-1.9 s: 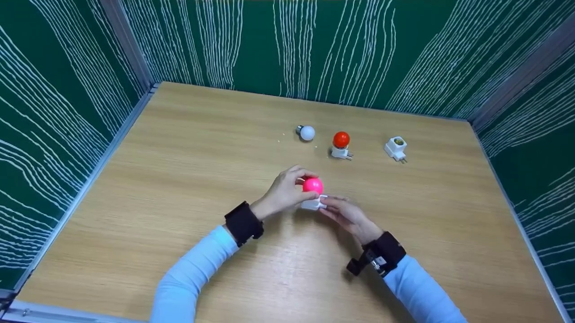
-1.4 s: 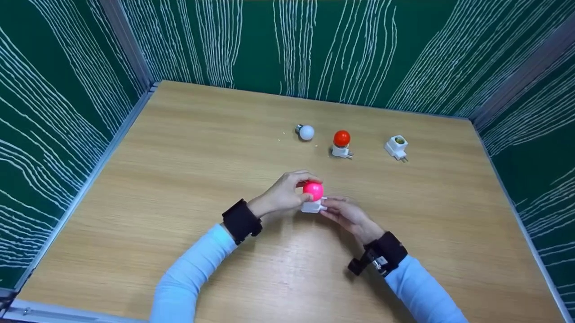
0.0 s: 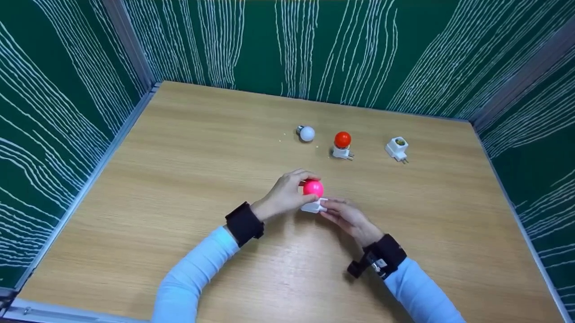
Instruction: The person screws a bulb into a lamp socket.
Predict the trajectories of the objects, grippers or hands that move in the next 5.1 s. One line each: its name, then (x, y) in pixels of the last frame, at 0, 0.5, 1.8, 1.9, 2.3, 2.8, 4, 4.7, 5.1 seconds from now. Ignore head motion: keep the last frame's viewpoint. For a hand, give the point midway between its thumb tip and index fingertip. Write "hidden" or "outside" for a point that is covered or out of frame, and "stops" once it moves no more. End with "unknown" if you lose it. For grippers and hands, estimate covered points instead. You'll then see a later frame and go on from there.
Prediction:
left hand: (330, 187) (330, 190) (329, 189) (329, 190) (328, 191) (330, 186) (332, 199) stops

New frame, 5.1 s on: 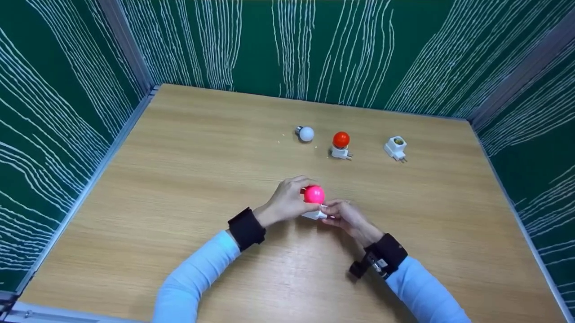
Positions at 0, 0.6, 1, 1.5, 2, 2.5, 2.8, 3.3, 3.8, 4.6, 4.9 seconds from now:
pink light bulb: (314, 195) (315, 201) (313, 202) (311, 192) (315, 200) (317, 198) (327, 185) (340, 158) (343, 150) stops
white plug-in lamp socket: (313, 214) (312, 219) (310, 219) (314, 209) (314, 214) (315, 212) (324, 198) (338, 171) (339, 163) stops
left hand: (332, 195) (332, 203) (330, 204) (326, 193) (322, 204) (324, 205) (332, 192) (345, 166) (348, 157) (338, 161) (359, 177)
right hand: (332, 207) (333, 212) (332, 213) (332, 203) (331, 211) (334, 211) (343, 197) (355, 171) (357, 163) (374, 157) (410, 153)

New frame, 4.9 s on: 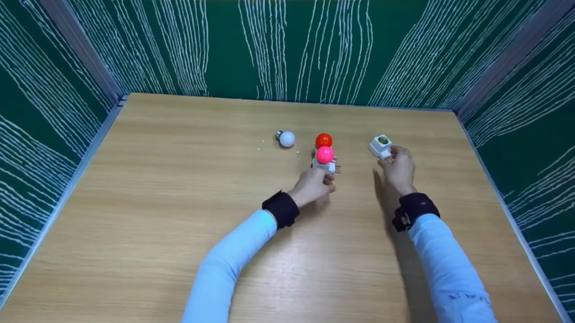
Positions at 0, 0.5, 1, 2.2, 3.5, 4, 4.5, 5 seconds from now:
white plug-in lamp socket: (381, 146) (381, 146) (374, 153) (315, 192) (309, 185) stops
left hand: (344, 182) (353, 190) (345, 191) (326, 189) (302, 166) (300, 132) stops
right hand: (395, 152) (396, 155) (392, 160) (340, 196) (329, 186) (333, 186) stops

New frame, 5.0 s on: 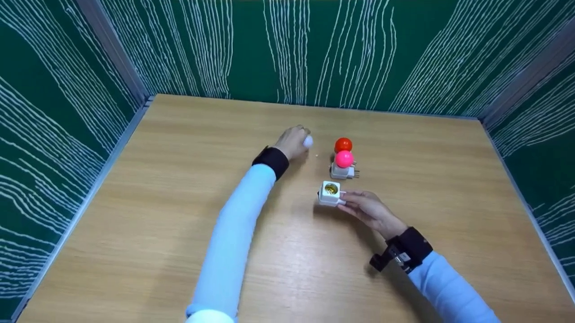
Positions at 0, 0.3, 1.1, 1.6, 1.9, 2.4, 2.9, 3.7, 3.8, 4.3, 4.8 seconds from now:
white plug-in lamp socket: (330, 193) (329, 192) (321, 193) (323, 194) (322, 196) (317, 198) (318, 202) (313, 204) (313, 204) (312, 207) (311, 209)
white light bulb: (308, 142) (311, 137) (325, 174) (328, 179) (327, 181) (322, 182) (321, 187) (315, 186) (315, 187) (313, 191) (312, 192)
left hand: (320, 141) (327, 135) (341, 170) (345, 174) (345, 173) (339, 178) (336, 181) (334, 182) (333, 183) (331, 186) (329, 188)
right hand: (351, 194) (351, 193) (345, 192) (347, 193) (347, 196) (342, 196) (343, 200) (337, 199) (337, 199) (336, 202) (334, 203)

